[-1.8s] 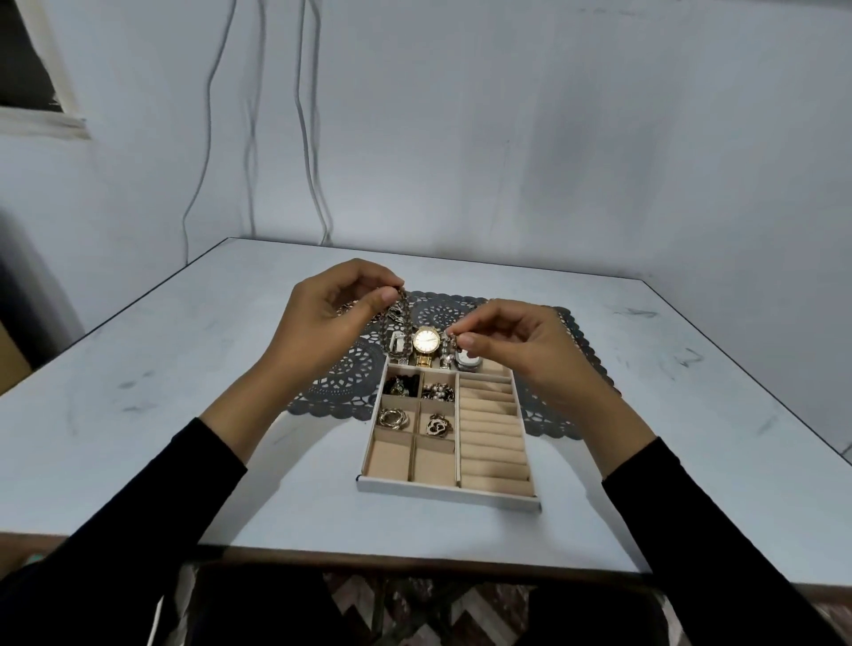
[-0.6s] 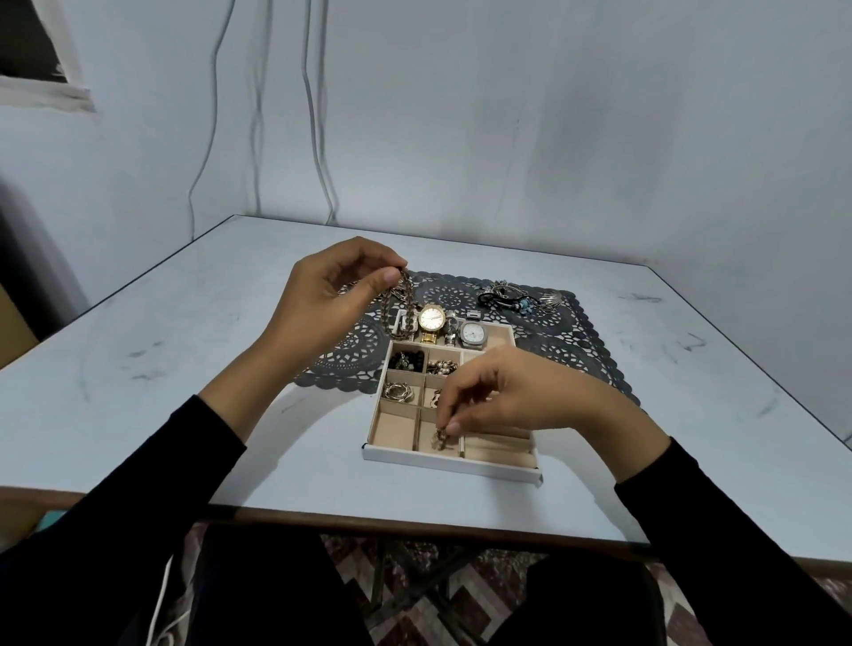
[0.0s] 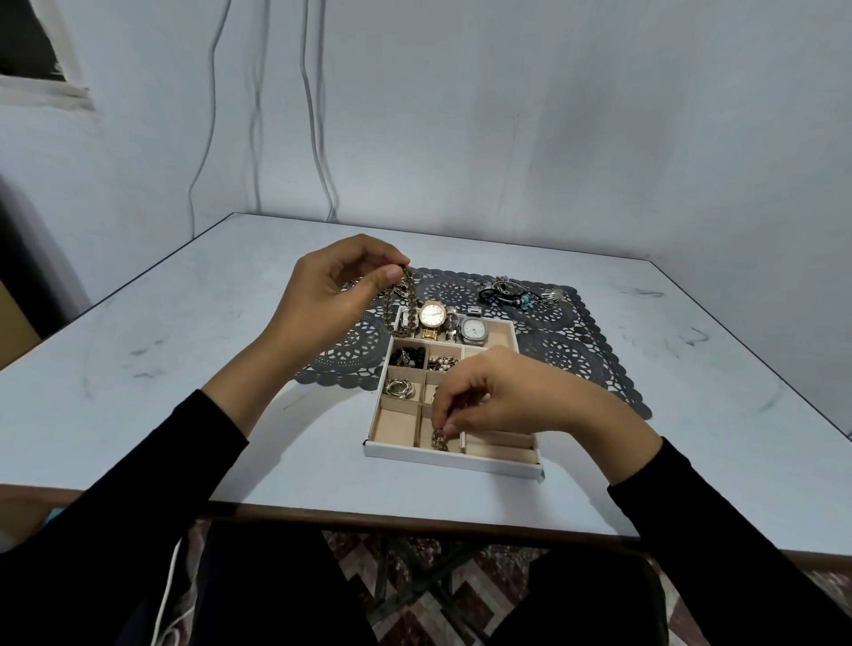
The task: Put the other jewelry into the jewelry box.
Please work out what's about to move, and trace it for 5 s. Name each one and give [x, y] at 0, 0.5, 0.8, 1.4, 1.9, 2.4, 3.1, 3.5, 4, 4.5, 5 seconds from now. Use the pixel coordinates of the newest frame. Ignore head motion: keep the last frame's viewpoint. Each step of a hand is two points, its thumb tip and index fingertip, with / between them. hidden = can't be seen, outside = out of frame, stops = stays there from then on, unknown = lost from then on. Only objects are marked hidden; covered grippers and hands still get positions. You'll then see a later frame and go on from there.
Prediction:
brown beaded bracelet: [399, 304] [402, 305] [405, 310] [411, 330] [396, 364] [398, 410] [409, 423] [414, 430] [413, 430] [413, 431] [401, 418]
left hand: [399, 273]/[405, 262] [403, 275]/[409, 264] [406, 280]/[410, 268] [411, 295]/[419, 285] [393, 329]/[405, 323] [390, 380]/[407, 372] [407, 408]/[414, 394] [408, 413]/[422, 408] [406, 412]/[440, 407] [391, 409]/[409, 422] [433, 435]/[450, 423]
right hand: [444, 423]/[435, 422] [453, 390]/[439, 377] [531, 321]/[523, 310] [543, 351]/[545, 332] [540, 355]/[541, 348] stops

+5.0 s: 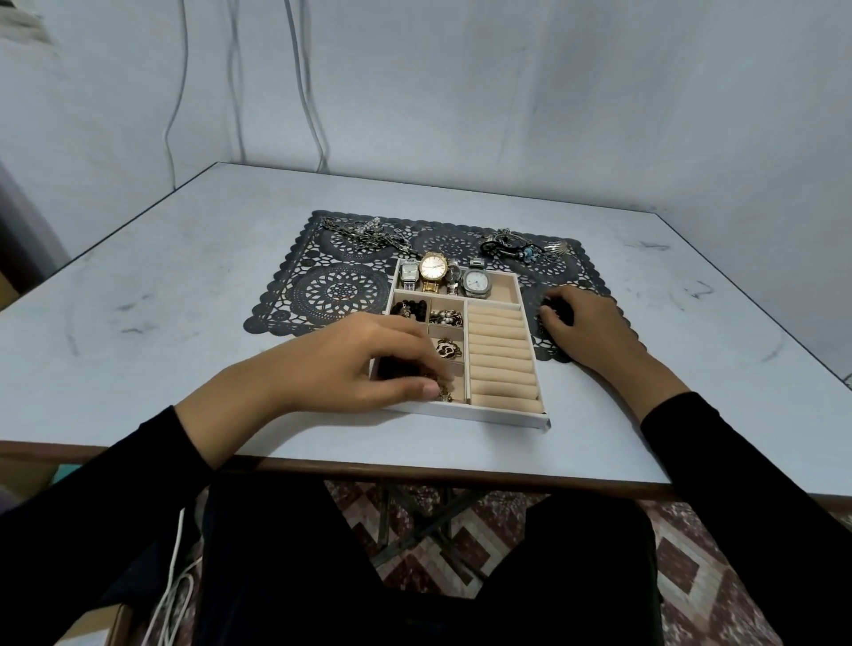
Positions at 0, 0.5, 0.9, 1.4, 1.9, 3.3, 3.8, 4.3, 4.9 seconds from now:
brown beaded bracelet: [403, 372] [401, 383] [399, 382] [392, 388] stops
left hand: [438, 386]/[455, 374] [409, 372]/[416, 361] [410, 372]/[421, 358] [379, 271]/[390, 256] [400, 256]/[408, 230] [408, 227]/[418, 223] [420, 239]/[429, 238] [432, 236]/[429, 237] [431, 240]/[435, 236]
right hand: [545, 307]/[547, 295] [546, 307]/[547, 296] [546, 306]/[547, 294] [544, 294]/[547, 280] [507, 266]/[503, 243] [519, 231]/[503, 226] [535, 238]/[526, 235] [526, 238]/[525, 237] [528, 229]/[532, 227]

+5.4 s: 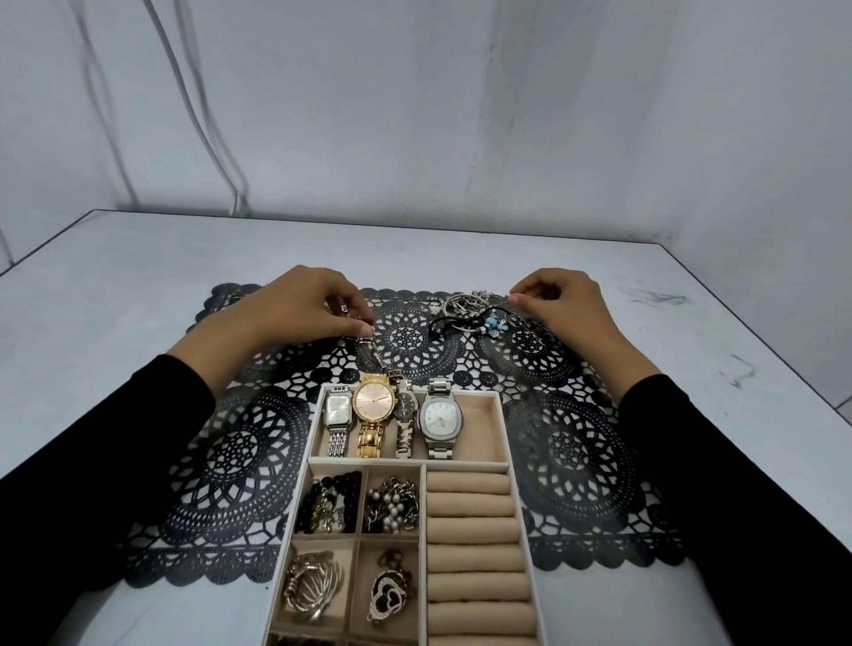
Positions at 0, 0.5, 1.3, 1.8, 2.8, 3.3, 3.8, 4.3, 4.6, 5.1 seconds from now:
thin metal ring: [507, 297] [505, 300] [505, 296] [502, 302] [492, 460] [491, 490] stops
silver ring: [371, 328] [371, 325] [377, 324] [374, 305] [405, 410] [403, 412] [405, 411] [404, 410] [406, 411] [414, 422]
left hand: [374, 330]/[375, 320] [375, 322]/[375, 315] [376, 331]/[379, 319] [372, 311]/[368, 303] [393, 449]/[390, 424] [393, 450]/[390, 425] [393, 451]/[393, 424] [393, 451]/[393, 425] [393, 451]/[393, 423] [407, 466]/[407, 443]
right hand: [508, 299]/[512, 295] [507, 301]/[511, 298] [506, 299]/[511, 291] [507, 306]/[509, 299] [504, 465]/[498, 444] [502, 487]/[490, 480] [499, 497]/[488, 488] [493, 496]/[483, 491] [493, 492]/[481, 488] [518, 437]/[503, 423]

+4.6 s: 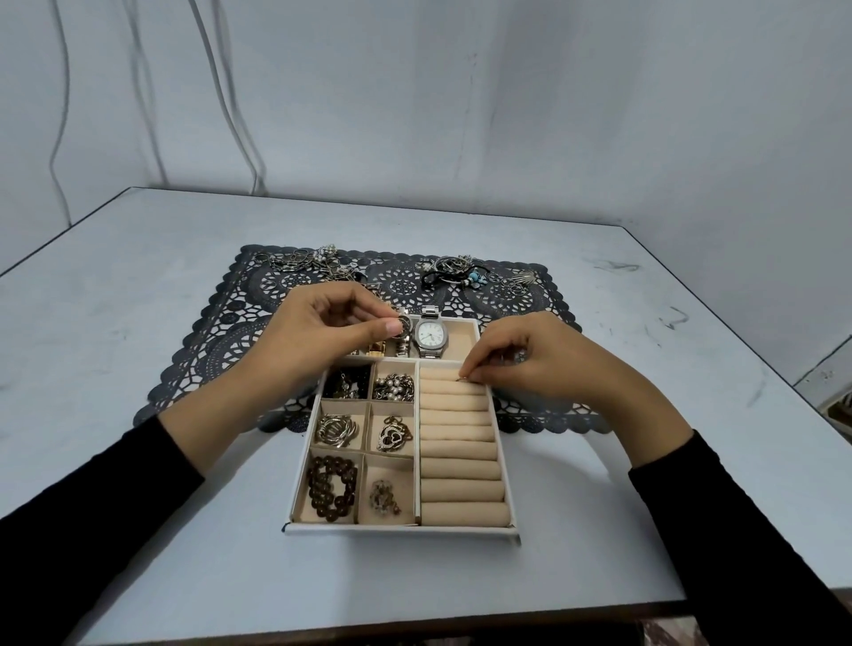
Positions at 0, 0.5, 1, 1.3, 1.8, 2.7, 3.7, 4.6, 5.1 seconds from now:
silver ring: [405, 325] [411, 332] [438, 356] [440, 371] [437, 378] [436, 376] [434, 380] hidden hidden
left hand: [397, 329]/[397, 317] [407, 339]/[407, 330] [438, 355]/[436, 347] [446, 368]/[445, 358] [445, 378]/[444, 366] [440, 372]/[448, 365] [392, 277]/[407, 270] [435, 261]/[447, 252] [468, 252]/[480, 251]
right hand: [470, 375]/[461, 372] [488, 336]/[478, 327] [520, 345]/[515, 328] [521, 345]/[519, 328] [520, 345]/[520, 329] [520, 346]/[519, 333] [514, 322]/[514, 302] [503, 276]/[495, 270] [506, 268]/[494, 260]

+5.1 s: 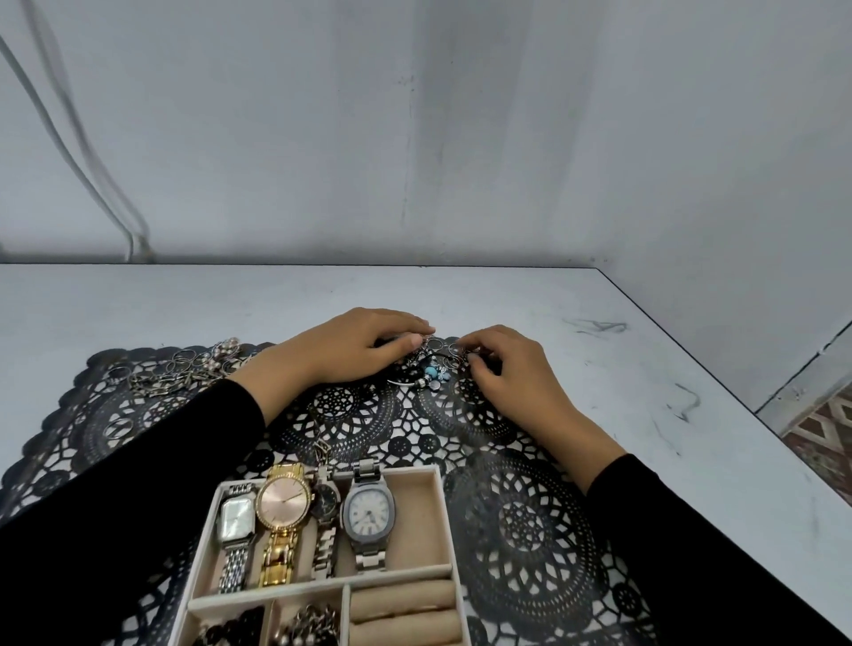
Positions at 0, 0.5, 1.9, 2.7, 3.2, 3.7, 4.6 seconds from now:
thin metal ring: hidden hidden hidden hidden [440, 350] [451, 336] [426, 348]
thin metal ring: hidden [440, 341] [435, 349] [434, 346] [431, 346] [430, 334] [354, 356]
left hand: [420, 337]/[436, 330] [437, 338]/[443, 339] [437, 351]/[438, 342] [433, 351]/[434, 338] [430, 350]/[429, 338] [427, 335]/[425, 326] [350, 359]/[342, 346]
right hand: [471, 354]/[456, 342] [462, 349]/[453, 342] [449, 342]/[446, 336] [443, 336]/[442, 332] [439, 345]/[447, 336] [451, 327]/[454, 324] [438, 353]/[438, 336]

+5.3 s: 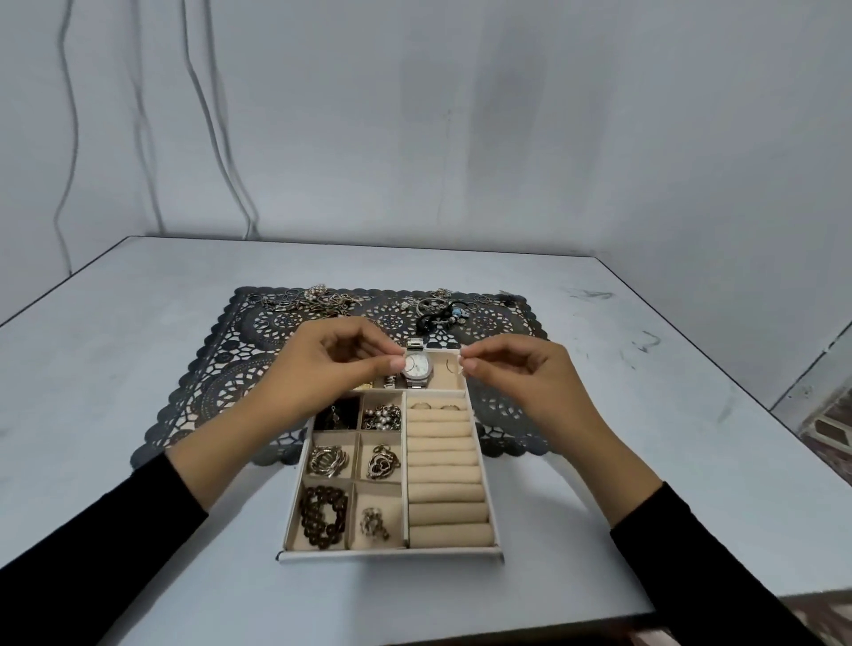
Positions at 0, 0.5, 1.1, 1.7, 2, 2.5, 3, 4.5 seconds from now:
thin metal ring: [454, 364] [456, 416] stops
thin metal ring: [409, 364] [404, 383] [403, 384] [405, 387] [412, 393] [430, 414] stops
left hand: [402, 368]/[401, 354] [399, 385]/[399, 373] [400, 389]/[399, 375] [399, 390]/[398, 376] [408, 395]/[405, 381] [429, 411]/[429, 399] [431, 415]/[433, 407] [427, 416]/[431, 407]
right hand: [466, 367]/[463, 353] [468, 413]/[460, 405] [463, 413]/[450, 411] [458, 414]/[446, 416] [467, 382]/[456, 370] [502, 373]/[501, 356] stops

